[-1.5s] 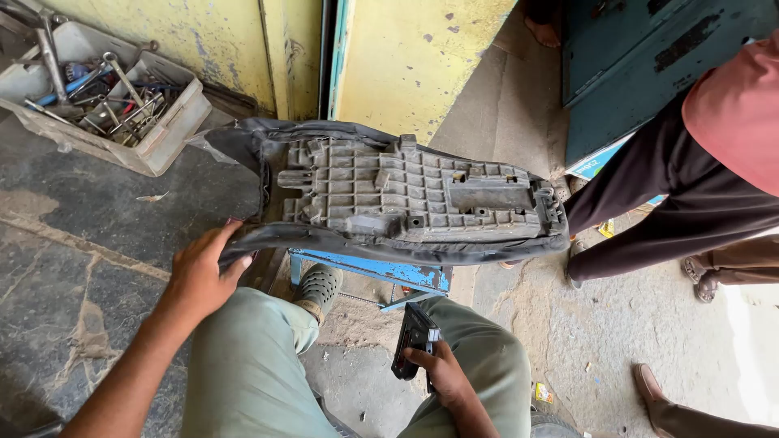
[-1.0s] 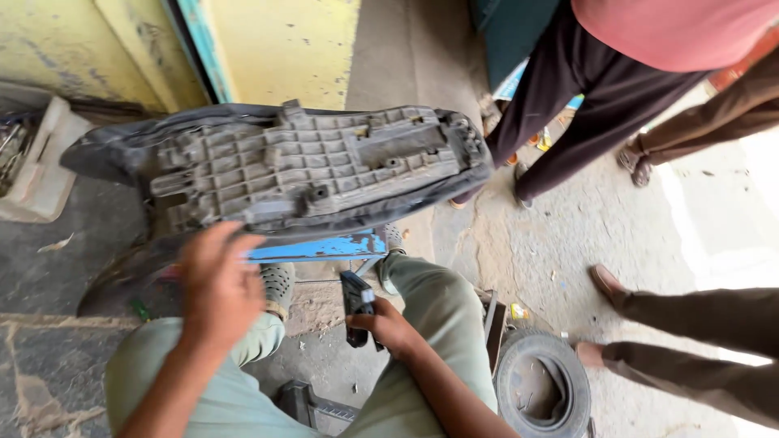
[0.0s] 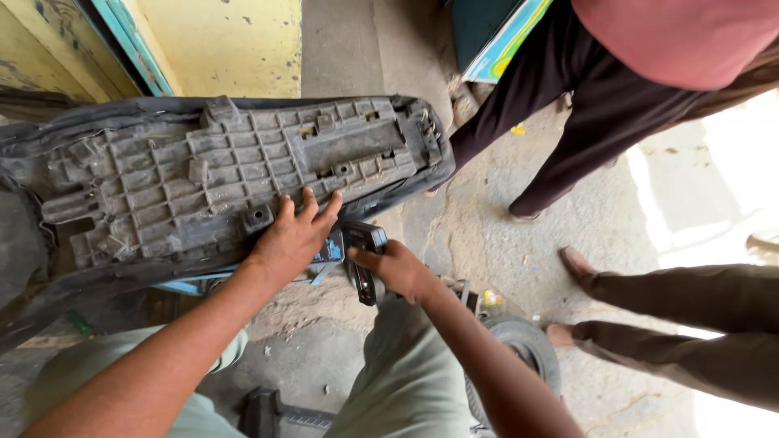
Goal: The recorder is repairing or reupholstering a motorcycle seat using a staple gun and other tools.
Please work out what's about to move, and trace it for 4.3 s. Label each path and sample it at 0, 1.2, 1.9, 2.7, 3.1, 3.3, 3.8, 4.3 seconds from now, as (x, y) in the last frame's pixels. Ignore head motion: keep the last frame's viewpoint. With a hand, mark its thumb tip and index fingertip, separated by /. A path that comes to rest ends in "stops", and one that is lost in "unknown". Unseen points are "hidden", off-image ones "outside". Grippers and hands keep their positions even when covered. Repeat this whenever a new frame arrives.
black motorcycle seat: (219, 180) (212, 181) (196, 186) (203, 152) (194, 107) (196, 125) (274, 120) (288, 153)
black staple gun: (365, 258) (366, 243) (308, 295) (306, 270) (306, 270) (306, 270) hidden hidden
left hand: (309, 236)/(322, 211) (320, 238)/(316, 221) (276, 239)/(308, 192) (222, 167)/(270, 116) (386, 171)/(401, 116) (365, 186)/(383, 139) (278, 164)/(277, 132) (431, 167)/(419, 165)
right hand: (352, 253)/(359, 265) (341, 238)/(355, 249) (309, 319)/(314, 295) (391, 207)/(422, 163) (394, 171)/(423, 120) (372, 188)/(406, 148) (319, 182)/(341, 160) (318, 207)/(320, 197)

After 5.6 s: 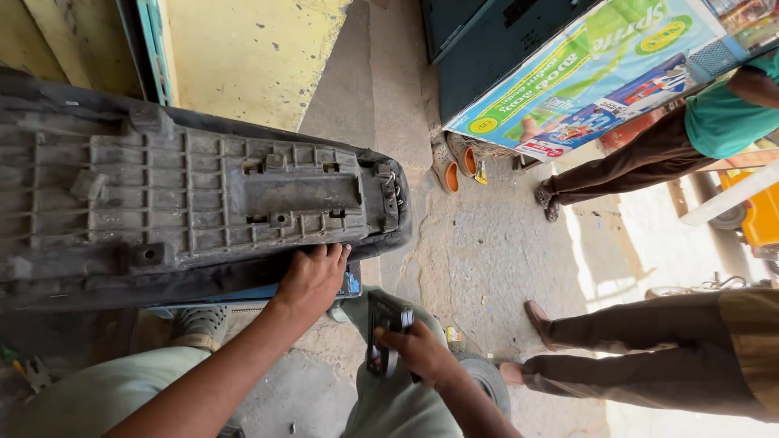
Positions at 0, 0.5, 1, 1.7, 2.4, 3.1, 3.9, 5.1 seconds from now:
black motorcycle seat: (146, 195) (145, 214) (146, 210) (150, 209) (160, 209) (156, 215) (161, 226) (403, 144)
black staple gun: (386, 331) (385, 293) (385, 259) (383, 269) (352, 288) (358, 289) stops
left hand: (327, 270)/(344, 245) (326, 266)/(329, 241) (319, 271)/(323, 245) (324, 268)/(329, 243) (328, 270)/(346, 236) (321, 296)/(351, 249) (262, 331)/(263, 333) (282, 172)/(283, 169)
right hand: (380, 333)/(377, 333) (375, 284)/(375, 290) (364, 257)/(374, 265) (361, 257)/(367, 265) (324, 316)/(336, 280) (387, 135)/(394, 142) (385, 145)/(393, 154) unknown

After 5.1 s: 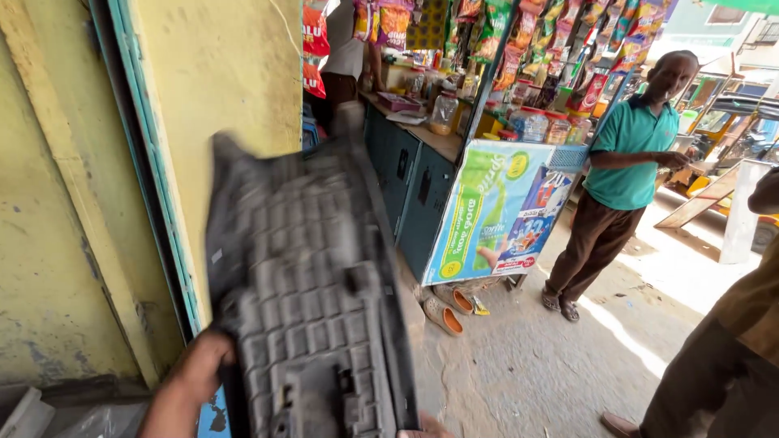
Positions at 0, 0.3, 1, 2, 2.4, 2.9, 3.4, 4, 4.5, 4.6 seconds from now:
black motorcycle seat: (310, 304) (394, 301) (323, 372) (230, 329) (216, 317) (207, 317) (227, 315) (260, 312) (291, 339) (288, 353)
left hand: (228, 358)/(227, 355) (313, 282)/(327, 243) outside/(224, 417) (141, 409)/(123, 382) (129, 425)/(111, 393) (109, 408)/(86, 395) (119, 409)/(116, 416) outside/(151, 428) outside outside

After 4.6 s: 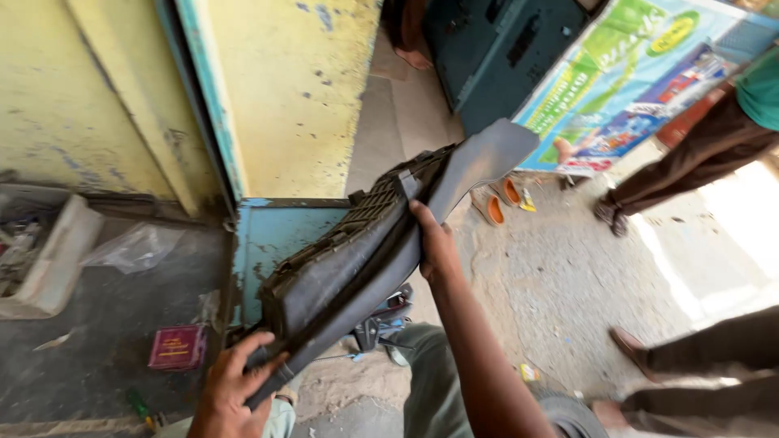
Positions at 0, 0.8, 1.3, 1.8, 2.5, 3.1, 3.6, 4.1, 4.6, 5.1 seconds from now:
black motorcycle seat: (377, 243) (324, 240) (317, 225) (295, 232) (274, 235) (271, 231) (275, 238) (296, 233) (313, 221) (333, 219)
black staple gun: (382, 320) (382, 320) (382, 320) (358, 312) (301, 358) (292, 351) (287, 373) (364, 303) (372, 309) (372, 309)
left hand: (274, 393)/(285, 356) (281, 360)/(285, 348) (264, 374)/(287, 337) (239, 374)/(272, 334) (253, 367)/(270, 331) (252, 358)/(250, 349) (254, 362)/(264, 338) (255, 357)/(277, 331) (264, 356)/(277, 330) (258, 363)/(273, 333)
right hand: (417, 204)/(411, 212) (397, 230)/(384, 221) (401, 297)/(403, 272) (380, 325)/(380, 310) (290, 347)/(304, 346) (285, 349)/(295, 346) (294, 355)/(299, 354) (373, 321)/(391, 295) (374, 289)/(387, 266) (390, 232)/(382, 227)

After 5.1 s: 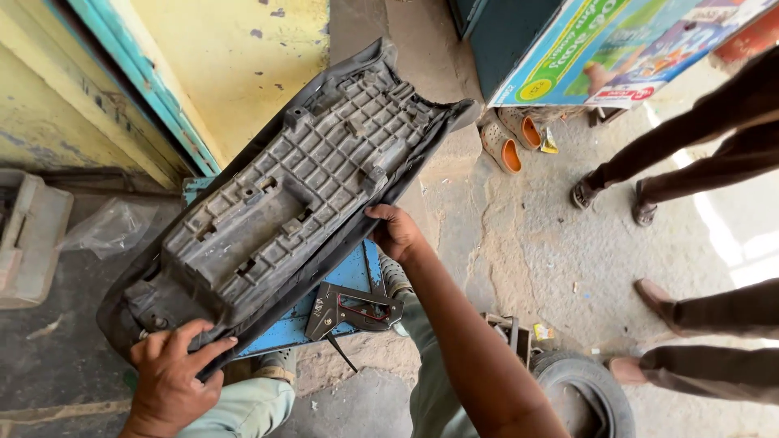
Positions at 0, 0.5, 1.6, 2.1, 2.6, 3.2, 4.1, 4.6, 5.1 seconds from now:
black motorcycle seat: (298, 201) (349, 232) (281, 174) (279, 183) (300, 194) (309, 213) (272, 234) (270, 230) (261, 237)
black staple gun: (348, 310) (348, 310) (348, 310) (348, 310) (348, 310) (347, 327) (341, 334) (335, 321) (341, 322)
left hand: (220, 371)/(233, 339) (141, 388)/(157, 349) (287, 211)/(237, 123) (288, 223)/(245, 149) (273, 224)/(258, 163) (302, 250)/(302, 211) (295, 310)/(290, 299) (308, 326)/(295, 325) (310, 326)/(299, 326)
right hand: (368, 211)/(360, 203) (360, 209)/(362, 213) (248, 167)/(282, 116) (263, 190)/(295, 141) (318, 257)/(330, 215) (354, 351)/(361, 341) (332, 323)/(353, 343) (307, 301)/(330, 305) (317, 306)/(326, 312)

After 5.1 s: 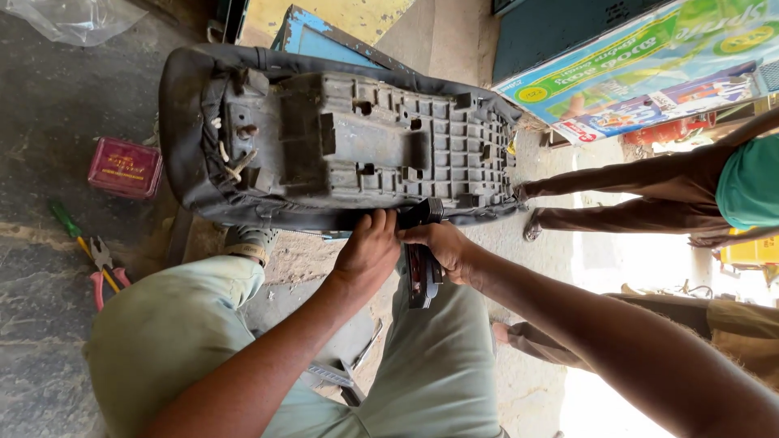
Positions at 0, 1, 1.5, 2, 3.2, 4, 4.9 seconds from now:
black motorcycle seat: (359, 146) (420, 179) (413, 174) (403, 170) (398, 180) (401, 159) (390, 147)
black staple gun: (422, 255) (403, 358) (385, 359) (407, 336) (557, 323) (458, 118) (490, 158)
left hand: (380, 249)/(368, 246) (316, 273)/(334, 243) (319, 262)/(332, 231) (409, 190)/(380, 169) (354, 161)/(336, 139) (355, 136)/(342, 123) (318, 88)/(287, 50)
right hand: (403, 235)/(402, 242) (397, 356)/(387, 355) (379, 392)/(380, 370) (402, 357)/(389, 329) (551, 363)/(539, 308) (455, 136)/(466, 140) (479, 174)/(472, 174)

